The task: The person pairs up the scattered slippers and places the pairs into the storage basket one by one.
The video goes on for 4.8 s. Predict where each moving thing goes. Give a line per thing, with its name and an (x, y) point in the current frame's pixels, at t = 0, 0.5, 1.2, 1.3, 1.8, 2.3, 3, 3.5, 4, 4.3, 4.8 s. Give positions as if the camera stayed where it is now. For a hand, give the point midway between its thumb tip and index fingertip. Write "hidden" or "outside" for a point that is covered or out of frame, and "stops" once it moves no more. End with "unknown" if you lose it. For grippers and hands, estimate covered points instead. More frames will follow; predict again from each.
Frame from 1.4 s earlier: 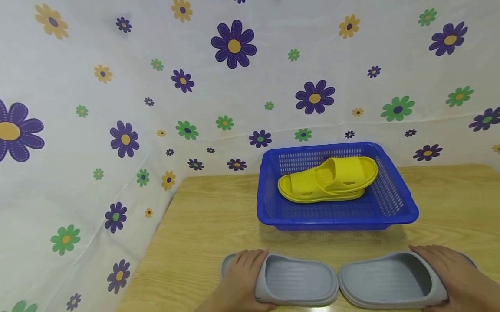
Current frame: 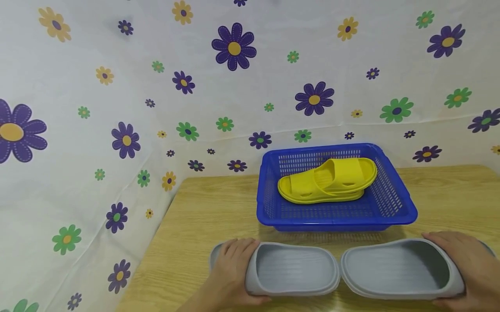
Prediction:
gray slipper: (275, 269) (275, 259) (277, 253) (278, 253) (281, 251) (286, 249) (296, 242) (300, 241) (302, 240) (303, 240) (307, 240)
gray slipper: (417, 269) (422, 256) (421, 245) (420, 244) (414, 241) (407, 238) (400, 233) (392, 231) (381, 228) (376, 229) (365, 231)
left hand: (256, 261) (256, 253) (260, 247) (262, 247) (267, 245) (272, 244) (284, 238) (288, 236) unknown
right hand: (405, 261) (411, 249) (410, 240) (409, 239) (402, 235) (394, 234) (390, 228) (381, 226) (371, 222) (366, 223) (353, 227)

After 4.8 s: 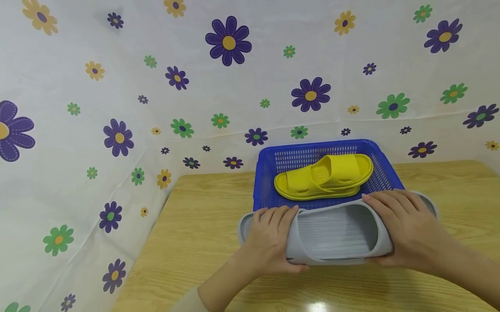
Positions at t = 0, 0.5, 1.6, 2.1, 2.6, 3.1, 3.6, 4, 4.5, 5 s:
gray slipper: (303, 237) (303, 240) (310, 241) (313, 243) (320, 240) (321, 238) (323, 223) (324, 215) (321, 205) (319, 199)
gray slipper: (361, 229) (355, 234) (353, 236) (352, 239) (343, 237) (342, 235) (345, 218) (344, 210) (341, 200) (337, 192)
left hand: (292, 233) (290, 236) (280, 239) (283, 240) (287, 238) (287, 235) (289, 223) (285, 221) (279, 223) (273, 227)
right hand: (350, 224) (368, 227) (367, 231) (362, 230) (347, 231) (346, 228) (351, 214) (350, 206) (352, 196) (348, 186)

